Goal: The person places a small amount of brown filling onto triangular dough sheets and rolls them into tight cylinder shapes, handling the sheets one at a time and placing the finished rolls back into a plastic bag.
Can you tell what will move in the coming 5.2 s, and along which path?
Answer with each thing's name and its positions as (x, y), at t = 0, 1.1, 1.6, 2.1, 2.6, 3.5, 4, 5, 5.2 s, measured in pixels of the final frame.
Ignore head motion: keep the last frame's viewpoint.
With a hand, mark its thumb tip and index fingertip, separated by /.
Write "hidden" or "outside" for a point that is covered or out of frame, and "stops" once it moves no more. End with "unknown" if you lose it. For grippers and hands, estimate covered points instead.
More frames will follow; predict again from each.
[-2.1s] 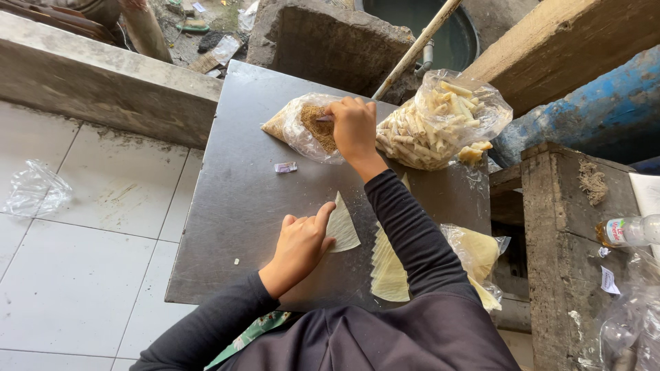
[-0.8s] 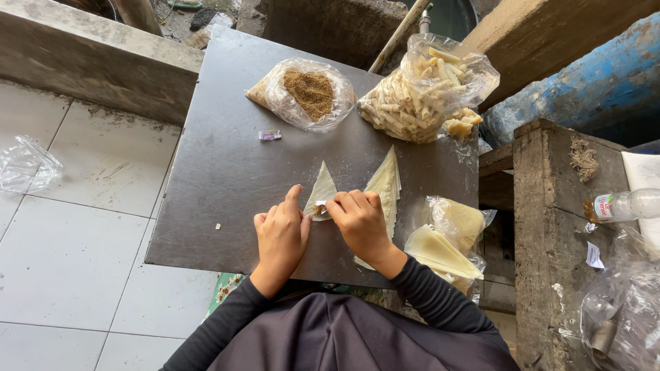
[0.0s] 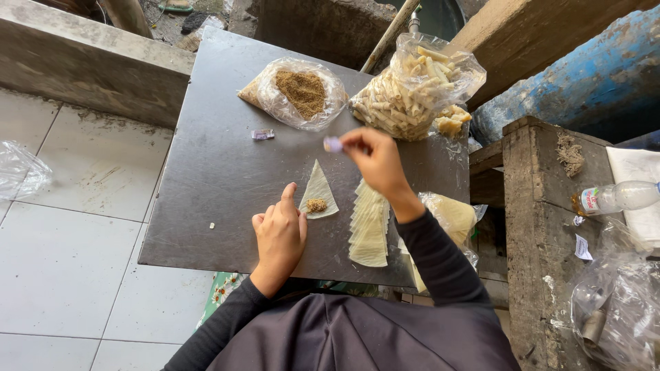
small purple scoop: (332, 144) (308, 94) stops
triangular dough sheet: (318, 194) (318, 194) (319, 191) (317, 190) (320, 186) (318, 185) (317, 184) (316, 177) (315, 178)
left hand: (303, 214)/(293, 185) (310, 216)/(293, 185) (309, 212)/(297, 181) (309, 212)/(300, 182) (315, 203)/(310, 178) (314, 202)/(310, 174) (313, 210)/(321, 189) (319, 195)/(310, 163) (313, 194)/(314, 165)
right hand: (343, 146)/(340, 142) (335, 207)/(345, 205) (330, 208)/(334, 204) (326, 206)/(325, 199) (328, 205)/(329, 194) (322, 203)/(326, 194) (326, 210)/(322, 202) (321, 193)/(328, 186) (322, 193)/(326, 188)

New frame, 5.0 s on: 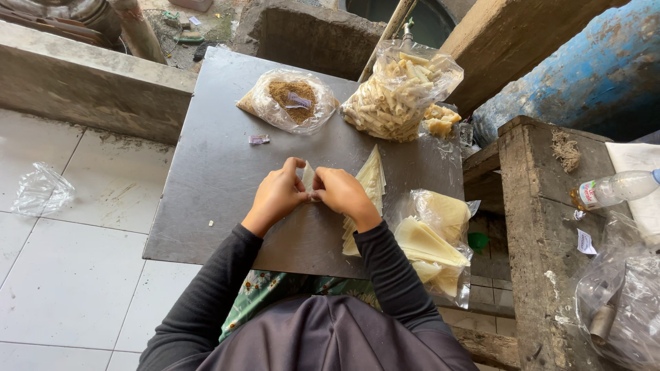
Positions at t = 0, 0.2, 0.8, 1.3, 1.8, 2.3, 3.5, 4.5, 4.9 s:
left hand: (311, 195)/(302, 166) (305, 195)/(305, 167) (310, 197)/(306, 178) (306, 196)/(307, 175) (307, 190)/(294, 169) (303, 191)/(307, 175) (300, 172)/(288, 141) (343, 234)/(338, 195) (379, 57)/(354, 45)
right hand: (314, 194)/(320, 187) (314, 194)/(318, 189) (315, 198)/(318, 195) (316, 196)/(315, 194) (312, 192)/(316, 189) (316, 192)/(314, 189) (304, 169)/(315, 160) (410, 73)/(410, 76) (448, 55)/(459, 65)

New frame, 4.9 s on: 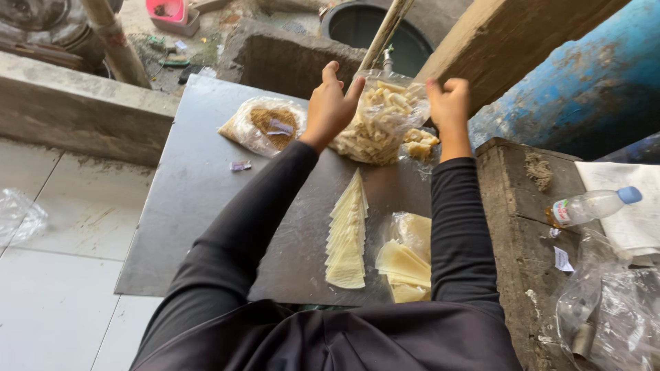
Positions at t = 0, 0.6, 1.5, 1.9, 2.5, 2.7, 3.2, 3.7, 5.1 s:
triangular dough sheet: hidden hidden hidden (345, 257) (337, 273) (342, 266) (350, 260) (382, 247) (275, 235)
left hand: (359, 84)/(334, 71) (360, 66)/(353, 54) (369, 81)/(340, 52) (327, 237)/(333, 206) (321, 277)/(324, 249) (326, 280)/(329, 251) (317, 273)/(326, 250) (303, 279)/(314, 258) (264, 257)/(247, 232)
right hand: (427, 80)/(438, 90) (425, 83)/(417, 85) (420, 99)/(434, 92) (362, 244)/(368, 232) (326, 286)/(338, 272) (328, 285)/(335, 276) (351, 274)/(351, 271) (400, 238)/(395, 232) (277, 118)/(276, 121)

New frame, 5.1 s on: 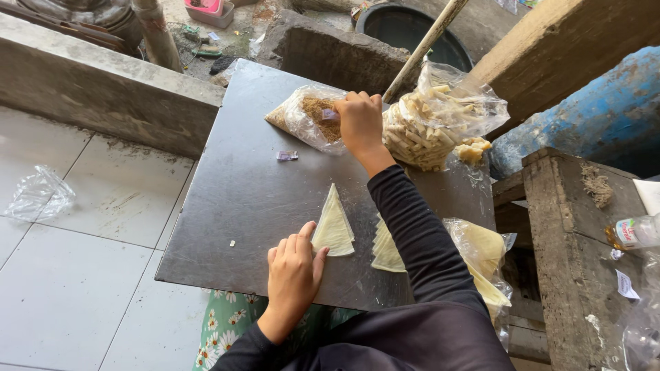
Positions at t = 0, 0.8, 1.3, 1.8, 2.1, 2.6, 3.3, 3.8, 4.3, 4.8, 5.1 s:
small purple scoop: (329, 114) (349, 141) (337, 242) (350, 239) (357, 145) (335, 112) stops
triangular dough sheet: (332, 228) (332, 228) (332, 228) (332, 228) (332, 228) (332, 228) (341, 227) (343, 226) (342, 225) (337, 215) (343, 221)
left hand: (325, 249)/(310, 223) (322, 250)/(315, 228) (322, 254)/(317, 228) (322, 252)/(316, 227) (323, 252)/(320, 229) (322, 246)/(322, 227) (335, 246)/(338, 229) (337, 251)/(340, 227) (333, 244)/(335, 219) (336, 228)/(330, 200) (336, 240)/(341, 219)
right hand: (337, 110)/(336, 113) (355, 149)/(355, 146) (349, 245)/(344, 242) (363, 246)/(360, 242) (368, 148)/(369, 148) (354, 209)/(355, 200) (345, 251)/(347, 244) (345, 249)/(344, 240) (341, 249)/(340, 242) (341, 228)/(346, 222) (348, 240)/(348, 236)

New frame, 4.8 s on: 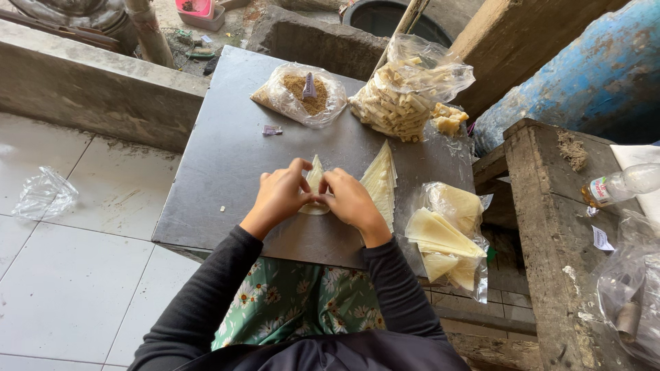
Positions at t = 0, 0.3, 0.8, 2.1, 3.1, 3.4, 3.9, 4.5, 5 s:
triangular dough sheet: (316, 185) (321, 189) (319, 186) (317, 178) (311, 177) (314, 172) (319, 163) hidden hidden
left hand: (315, 196)/(308, 171) (314, 206)/(318, 186) (317, 198)/(310, 171) (311, 185)/(306, 171) (315, 199)/(302, 155) (314, 204)/(297, 152) (314, 202)/(296, 151) (309, 201)/(289, 168) (298, 208)/(279, 180)
right hand: (319, 196)/(324, 191) (326, 206)/(325, 203) (322, 198)/(323, 194) (319, 188)/(322, 184) (317, 177)/(319, 169) (316, 151)/(324, 142) (327, 159)/(326, 157) (406, 45)/(403, 45) (315, 76)/(306, 67)

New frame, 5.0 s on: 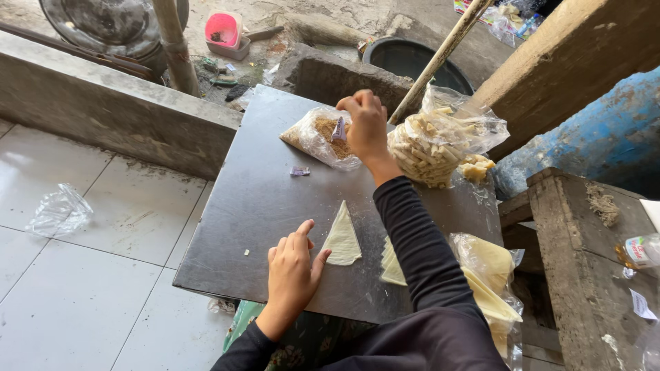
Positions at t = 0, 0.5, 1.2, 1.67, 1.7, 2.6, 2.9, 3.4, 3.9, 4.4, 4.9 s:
small purple scoop: (338, 130) (341, 134) (355, 136) (358, 225) (355, 231) (365, 249) (372, 163) (340, 145) stops
left hand: (327, 251)/(310, 221) (327, 252)/(311, 221) (331, 257)/(313, 223) (328, 258)/(321, 228) (328, 259)/(322, 228) (332, 260)/(324, 229) (340, 276)/(322, 228) (330, 262)/(326, 228) (340, 253)/(347, 230) (345, 257)/(351, 230) (347, 262)/(352, 229)
right hand: (349, 115)/(341, 107) (351, 122)/(351, 127) (364, 138)/(364, 135) (370, 224)/(368, 221) (369, 228)/(367, 225) (381, 244)/(377, 239) (381, 169)/(382, 163) (361, 149)/(363, 138) (371, 259)/(370, 250) (363, 252)/(361, 247) (356, 254)/(355, 249)

